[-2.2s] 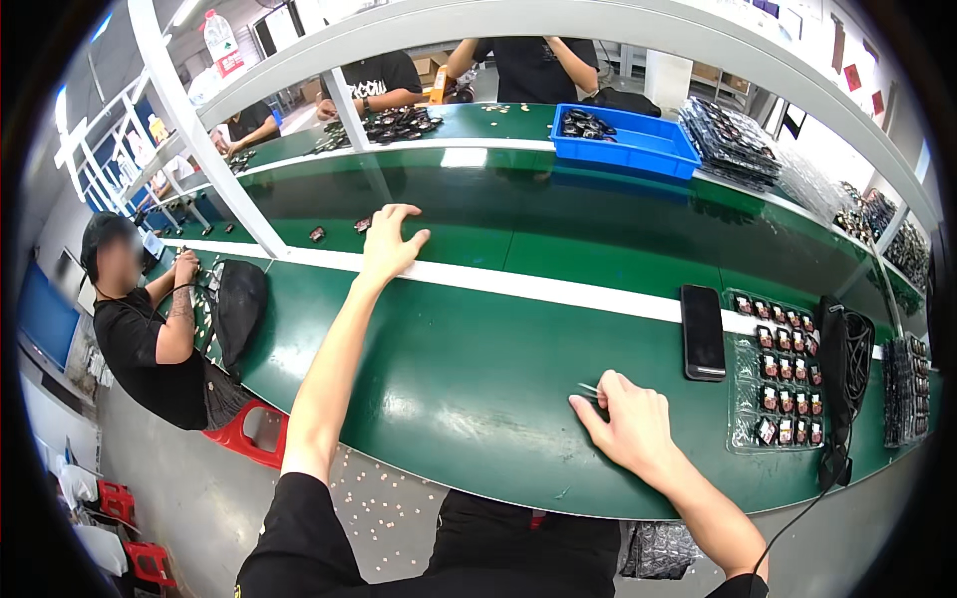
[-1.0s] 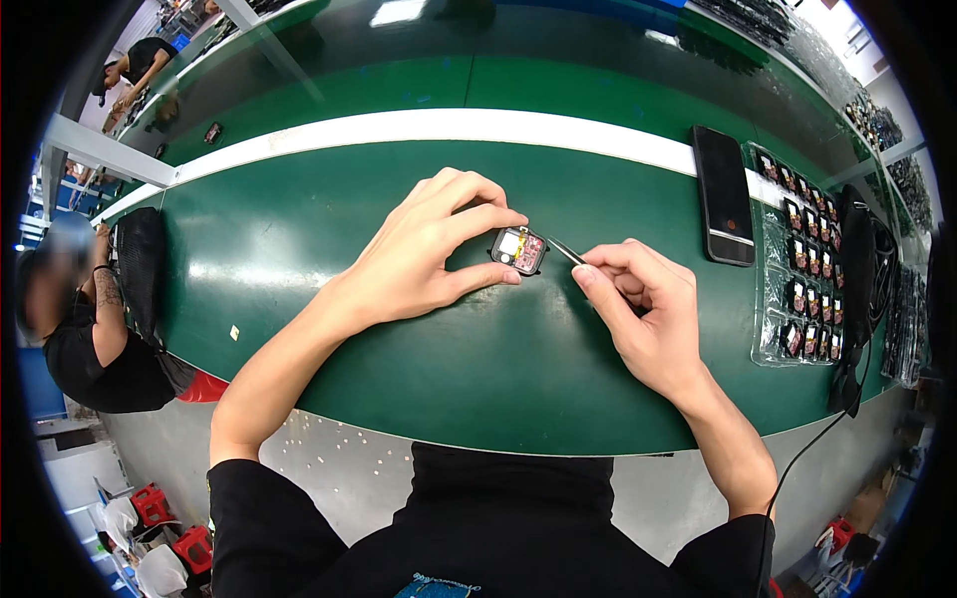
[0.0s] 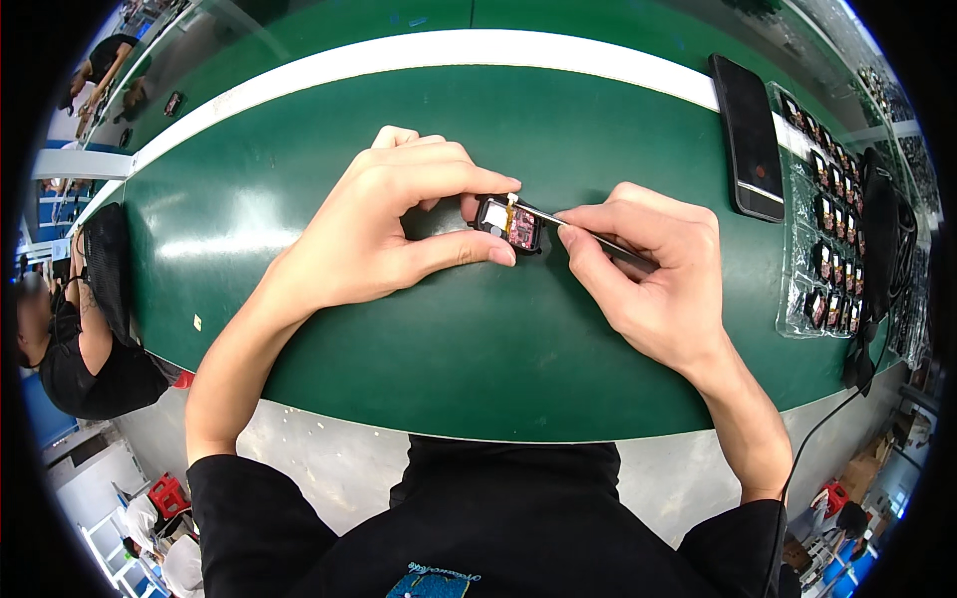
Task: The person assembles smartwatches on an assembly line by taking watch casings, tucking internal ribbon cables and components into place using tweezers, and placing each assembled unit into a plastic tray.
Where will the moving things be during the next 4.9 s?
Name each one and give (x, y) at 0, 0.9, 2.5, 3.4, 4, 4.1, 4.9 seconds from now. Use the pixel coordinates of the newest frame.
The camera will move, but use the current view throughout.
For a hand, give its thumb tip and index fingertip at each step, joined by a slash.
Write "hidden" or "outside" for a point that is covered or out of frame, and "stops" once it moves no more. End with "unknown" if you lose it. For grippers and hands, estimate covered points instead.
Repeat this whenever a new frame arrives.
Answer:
metal tweezers: (583, 233) (568, 228) (585, 242) (585, 250) (594, 212) (601, 228) (529, 225)
open black smartwatch casing: (508, 224) (504, 223) (501, 232) (500, 233) (511, 226) (518, 232) (516, 255)
left hand: (489, 264)/(513, 189) (487, 266)/(502, 198) (483, 267)/(503, 212) (483, 272)/(506, 209) (495, 277)/(522, 195) (495, 277)/(537, 186) (453, 235)/(502, 179)
right hand: (577, 236)/(569, 223) (575, 239)/(565, 213) (572, 241)/(560, 223) (578, 248)/(571, 238) (582, 222)/(580, 195) (573, 243)/(576, 203) (519, 286)/(547, 230)

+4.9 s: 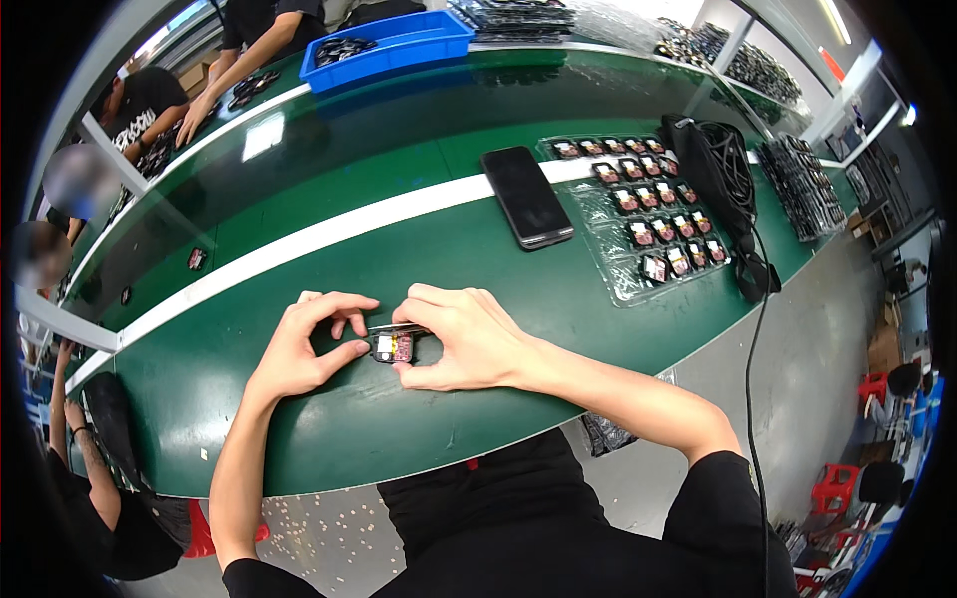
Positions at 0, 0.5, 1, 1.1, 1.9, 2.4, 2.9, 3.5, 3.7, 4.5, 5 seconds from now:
metal tweezers: (398, 327) (569, 179) (596, 171) (592, 158) (421, 280) (428, 310) (428, 303) (414, 307) (423, 310) stops
open black smartwatch casing: (393, 347) (551, 188) (579, 173) stops
open black smartwatch casing: (197, 259) (194, 260) (236, 250) (306, 273) (360, 302) (364, 312) (363, 309) (360, 312) (359, 317) stops
left hand: (361, 352)/(375, 307) (202, 249)/(185, 235) (249, 256)/(231, 223) (318, 288)/(304, 235) (384, 339)/(378, 287) (387, 353)/(383, 304) (384, 349)/(376, 306) (380, 351)/(374, 306) (371, 358)/(371, 307) (374, 358)/(374, 311) (373, 355)/(375, 316)
right hand: (406, 367)/(409, 327) (546, 206)/(570, 178) (572, 182)/(599, 175) (569, 165)/(591, 161) (425, 289)/(415, 278) (422, 311)/(415, 307) (424, 309)/(415, 298) (420, 312)/(406, 301) (418, 311)/(411, 309) (419, 315)/(414, 312) (419, 319)/(412, 315)

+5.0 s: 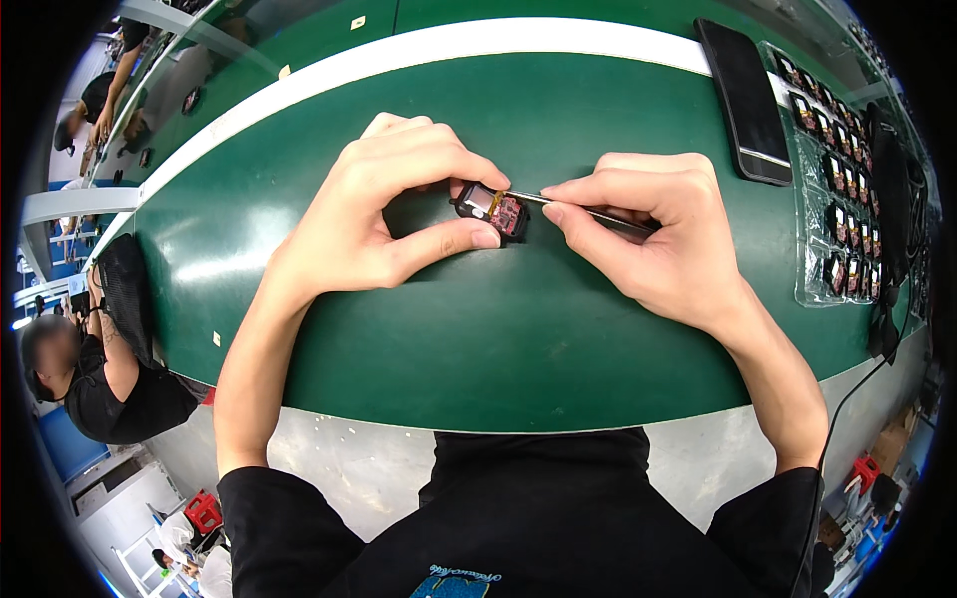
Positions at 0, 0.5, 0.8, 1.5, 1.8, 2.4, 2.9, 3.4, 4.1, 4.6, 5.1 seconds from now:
metal tweezers: (580, 211) (583, 214) (584, 202) (584, 203) (584, 203) (579, 205) (596, 175) (557, 209) (820, 182) (775, 158) (599, 145)
open black smartwatch casing: (492, 211) (490, 210) (492, 212) (496, 206) (497, 206) (495, 208) (496, 199) (521, 209) (805, 166) (818, 167) (818, 167)
open black smartwatch casing: (191, 100) (191, 100) (191, 100) (191, 100) (191, 100) (191, 100) (191, 100) (191, 100) (262, 43) (423, 106) (544, 193)
left hand: (477, 244)/(494, 185) (476, 254)/(494, 180) (477, 253)/(497, 181) (484, 248)/(503, 167) (487, 249)/(505, 173) (487, 255)/(505, 180) (489, 248)/(508, 164) (475, 247)/(520, 156) (281, 40)/(266, 33) (445, 130)/(453, 64) (528, 233)/(547, 132)
right hand: (569, 213)/(559, 203) (573, 219)/(560, 205) (575, 210)/(575, 194) (570, 212)/(571, 192) (568, 210)/(569, 193) (566, 210)/(568, 193) (582, 183)/(582, 165) (519, 238)/(531, 171) (799, 171)/(821, 169) (753, 159)/(754, 166) (601, 163)/(587, 148)

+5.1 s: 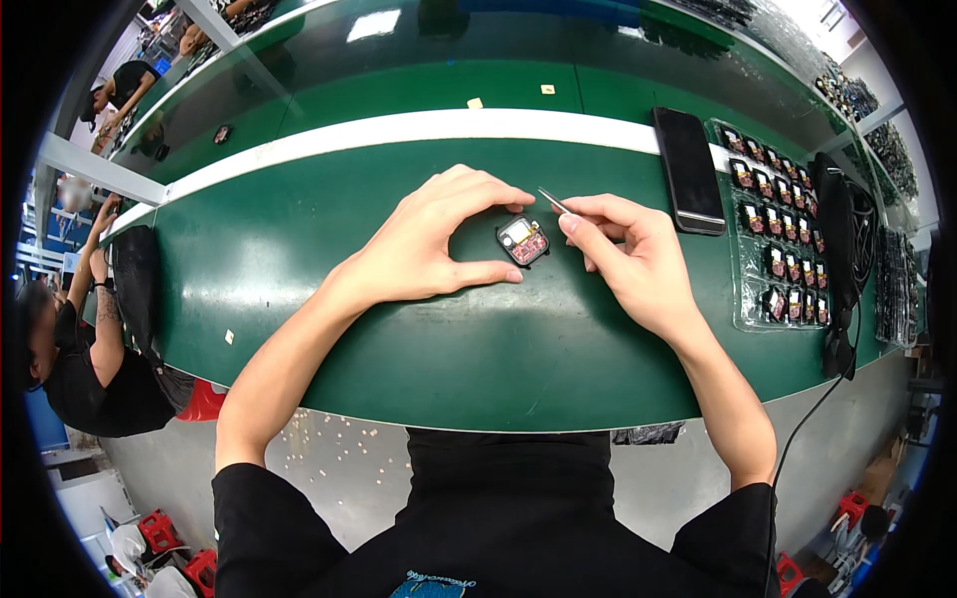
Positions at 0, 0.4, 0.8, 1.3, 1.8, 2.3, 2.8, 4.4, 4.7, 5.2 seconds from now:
metal tweezers: (565, 211) (563, 228) (572, 259) (567, 254) (574, 251) (567, 253) (566, 256) (572, 256) (570, 239) (555, 254)
open black smartwatch casing: (523, 241) (509, 237) (508, 249) (509, 250) (511, 247) (509, 247) (504, 250) (503, 253) (507, 258) (525, 262)
left hand: (509, 276)/(528, 200) (508, 279)/(519, 217) (504, 285)/(514, 233) (506, 284)/(517, 230) (507, 274)/(510, 227) (505, 276)/(508, 229) (487, 278)/(505, 232) (492, 285)/(508, 238) (497, 295)/(515, 242) (485, 292)/(532, 217)
right hand: (565, 223)/(557, 213) (561, 242)/(557, 228) (559, 259)/(556, 244) (555, 253)/(549, 240) (561, 253)/(558, 235) (552, 252)/(550, 235) (552, 258)/(548, 244) (560, 256)/(556, 245) (558, 247)/(560, 230) (526, 290)/(536, 240)

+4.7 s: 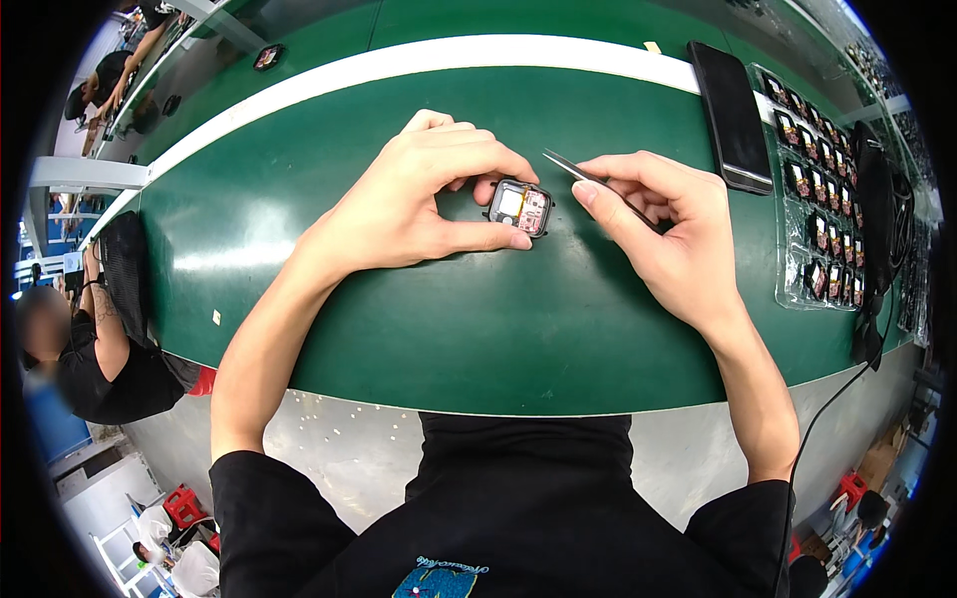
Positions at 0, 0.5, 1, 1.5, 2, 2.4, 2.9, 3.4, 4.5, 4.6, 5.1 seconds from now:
metal tweezers: (598, 185) (580, 203) (674, 161) (816, 237) (726, 146) (577, 153) (595, 203) (590, 201) (588, 203) (588, 204) (587, 210)
open black smartwatch casing: (520, 208) (545, 213) (647, 172) (797, 229) (803, 223) stops
open black smartwatch casing: (269, 57) (269, 57) (269, 57) (296, 48) (505, 165) (509, 172) (518, 194) (519, 197) (508, 198) (509, 198) (509, 206)
left hand: (509, 251)/(530, 187) (494, 249)/(551, 157) (457, 162)/(476, 117) (317, 43)/(296, 21) (497, 201)/(542, 118) (504, 233)/(510, 125) (502, 235)/(524, 168) (499, 234)/(524, 168) (484, 233)/(514, 173) (484, 234)/(514, 173) (490, 241)/(518, 183)
right hand: (584, 195)/(586, 174) (545, 246)/(557, 185) (639, 204)/(668, 166) (788, 233)/(811, 246) (739, 167)/(730, 158) (590, 163)/(585, 156) (587, 206)/(577, 188) (584, 204)/(574, 188) (582, 203)/(570, 186) (583, 203)/(572, 187) (580, 209)/(570, 199)

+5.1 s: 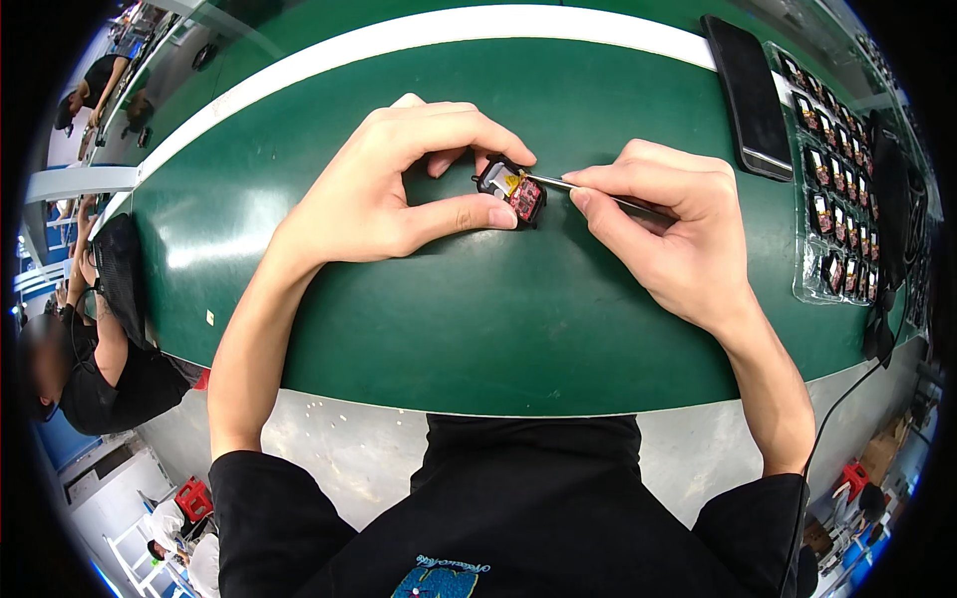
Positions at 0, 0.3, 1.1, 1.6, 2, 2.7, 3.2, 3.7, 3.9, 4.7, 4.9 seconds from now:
metal tweezers: (598, 196) (596, 196) (611, 189) (566, 177) (551, 186) (828, 293) (768, 444) (850, 356) (775, 373) hidden hidden
open black smartwatch casing: (511, 191) (510, 193) (514, 189) (525, 188) (534, 205) (822, 265) stops
black smartwatch casing: (205, 57) (205, 57) (205, 57) (205, 57) (205, 57) (263, 33) (244, 32) (228, 32) (235, 20) (237, 52) (243, 51)
left hand: (492, 230)/(521, 166) (493, 231)/(516, 170) (498, 231)/(521, 162) (498, 240)/(532, 129) (470, 220)/(511, 131) (271, 30)/(267, 18) (244, 31)/(242, 14) (235, 24)/(234, 14) (243, 17)/(242, 4) (243, 51)/(242, 35) (249, 49)/(248, 33)
right hand: (590, 194)/(579, 183) (589, 199)/(578, 184) (598, 190)/(592, 177) (544, 233)/(548, 162) (539, 239)/(559, 178) (803, 269)/(837, 266) (753, 449)/(756, 449) (847, 351)/(836, 362) (773, 364)/(761, 370) (670, 336)/(661, 353) (666, 344)/(656, 354)

